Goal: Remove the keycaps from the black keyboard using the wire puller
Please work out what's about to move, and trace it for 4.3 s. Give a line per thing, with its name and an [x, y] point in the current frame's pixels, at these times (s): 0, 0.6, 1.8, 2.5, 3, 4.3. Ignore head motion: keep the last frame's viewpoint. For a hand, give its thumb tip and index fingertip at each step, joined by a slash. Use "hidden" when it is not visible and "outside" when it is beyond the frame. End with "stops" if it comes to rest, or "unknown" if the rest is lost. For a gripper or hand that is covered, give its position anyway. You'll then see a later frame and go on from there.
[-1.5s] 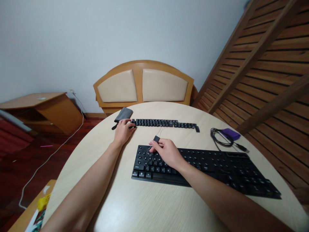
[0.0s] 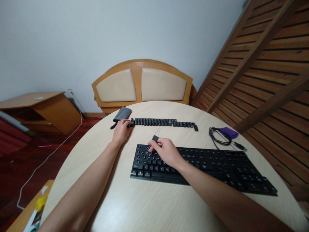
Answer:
black binder clip wire puller: [155, 139] [154, 141] [151, 149] [160, 136] [164, 132] [164, 132]
black keycap: hidden hidden hidden [150, 148] [152, 139] [155, 138]
left hand: [131, 127]/[133, 124] [146, 150]/[148, 147] [143, 151]/[148, 148] [145, 152]/[148, 146] [154, 142]/[152, 140] [154, 141]/[157, 140]
right hand: [149, 141]/[149, 150] [148, 143]/[149, 149] [146, 152]/[151, 159] [154, 136]/[151, 145] [158, 132]/[154, 134] [159, 133]/[156, 138]

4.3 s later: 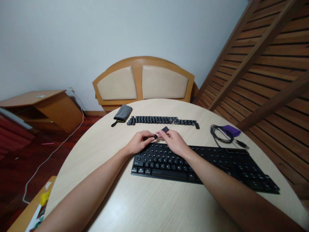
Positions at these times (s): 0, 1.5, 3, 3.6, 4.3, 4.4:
black keycap: [155, 136] [157, 139] [133, 125] stops
left hand: [155, 139]/[158, 138] [156, 141]/[160, 140] [136, 125]/[137, 123] [136, 125]/[136, 123] [137, 127]/[137, 127] [137, 126]/[137, 127]

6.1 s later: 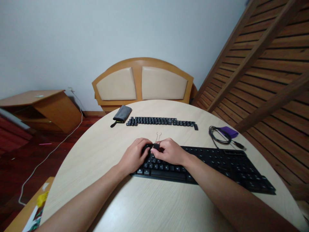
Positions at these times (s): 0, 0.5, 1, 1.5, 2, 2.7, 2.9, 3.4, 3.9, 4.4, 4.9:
black binder clip wire puller: [156, 146] [157, 149] [154, 152] [154, 151] [153, 147] [156, 142] [158, 138] stops
left hand: [148, 149]/[153, 145] [150, 149]/[154, 150] [149, 150]/[153, 152] [149, 150]/[153, 152] [150, 150]/[153, 151] [148, 149]/[153, 150] [149, 149]/[152, 148] [152, 150]/[153, 148] [152, 151]/[152, 146] [153, 153]/[156, 151] [154, 155]/[157, 153]
right hand: [153, 150]/[158, 156] [152, 152]/[156, 159] [151, 154]/[157, 159] [151, 154]/[159, 159] [151, 152]/[158, 158] [151, 147]/[154, 154] [153, 141]/[154, 148] [153, 140]/[154, 146] [153, 141]/[152, 141] [153, 139]/[153, 144] [152, 139]/[155, 145]

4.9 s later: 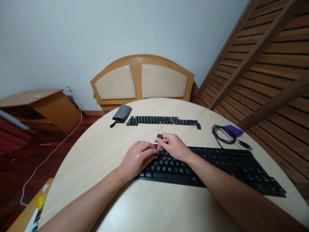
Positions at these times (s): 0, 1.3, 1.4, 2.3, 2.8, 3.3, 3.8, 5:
black binder clip wire puller: [160, 137] [159, 137] [159, 137] [159, 138] [159, 137] [166, 145] [163, 152] [173, 137]
left hand: [156, 156]/[159, 154] [139, 125]/[140, 123] [139, 126]/[140, 123] [142, 125]/[144, 122] [157, 141]/[158, 143] [160, 142]/[159, 144] [157, 148]/[159, 147] [163, 153]/[163, 153]
right hand: [154, 140]/[157, 146] [154, 140]/[156, 145] [154, 141]/[156, 145] [155, 141]/[156, 146] [157, 140]/[162, 148] [162, 149]/[167, 156] [159, 156]/[163, 162] [168, 139]/[165, 145]

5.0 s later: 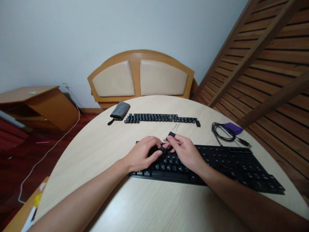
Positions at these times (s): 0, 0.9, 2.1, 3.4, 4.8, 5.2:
black keycap: [163, 150] [162, 150] [163, 152] [138, 122] stops
left hand: [161, 151]/[162, 151] [160, 152]/[163, 146] [162, 154]/[166, 151] [141, 124]/[142, 121] [140, 123]/[142, 120] [150, 124]/[153, 123]

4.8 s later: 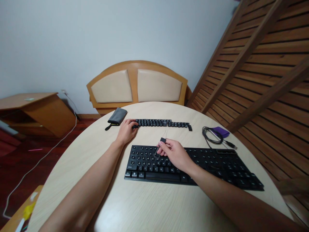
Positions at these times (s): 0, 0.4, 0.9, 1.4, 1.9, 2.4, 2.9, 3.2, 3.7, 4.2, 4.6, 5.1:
black binder clip wire puller: [163, 140] [162, 141] [162, 144] [160, 149] [161, 150] [161, 159] [162, 150] [166, 143] [171, 137] stops
black keycap: hidden hidden hidden hidden hidden hidden hidden [160, 157] [161, 150] [161, 150] [162, 152] [162, 154]
left hand: [136, 128]/[138, 126] [145, 129]/[148, 127] [154, 147]/[157, 149] [155, 148]/[157, 149] [155, 148]/[157, 148] [154, 149]/[157, 149] [154, 148]/[157, 149] [154, 147]/[158, 149] [160, 152]/[160, 150] [160, 153]/[161, 150] [161, 154]/[165, 151] [161, 155]/[165, 154]
right hand: [158, 142]/[158, 149] [157, 143]/[158, 151] [156, 146]/[157, 153] [158, 153]/[166, 162] [158, 153]/[167, 162] [156, 160]/[160, 165] [159, 152]/[164, 159] [161, 146]/[160, 152] [165, 138]/[163, 143] [164, 139]/[164, 144] stops

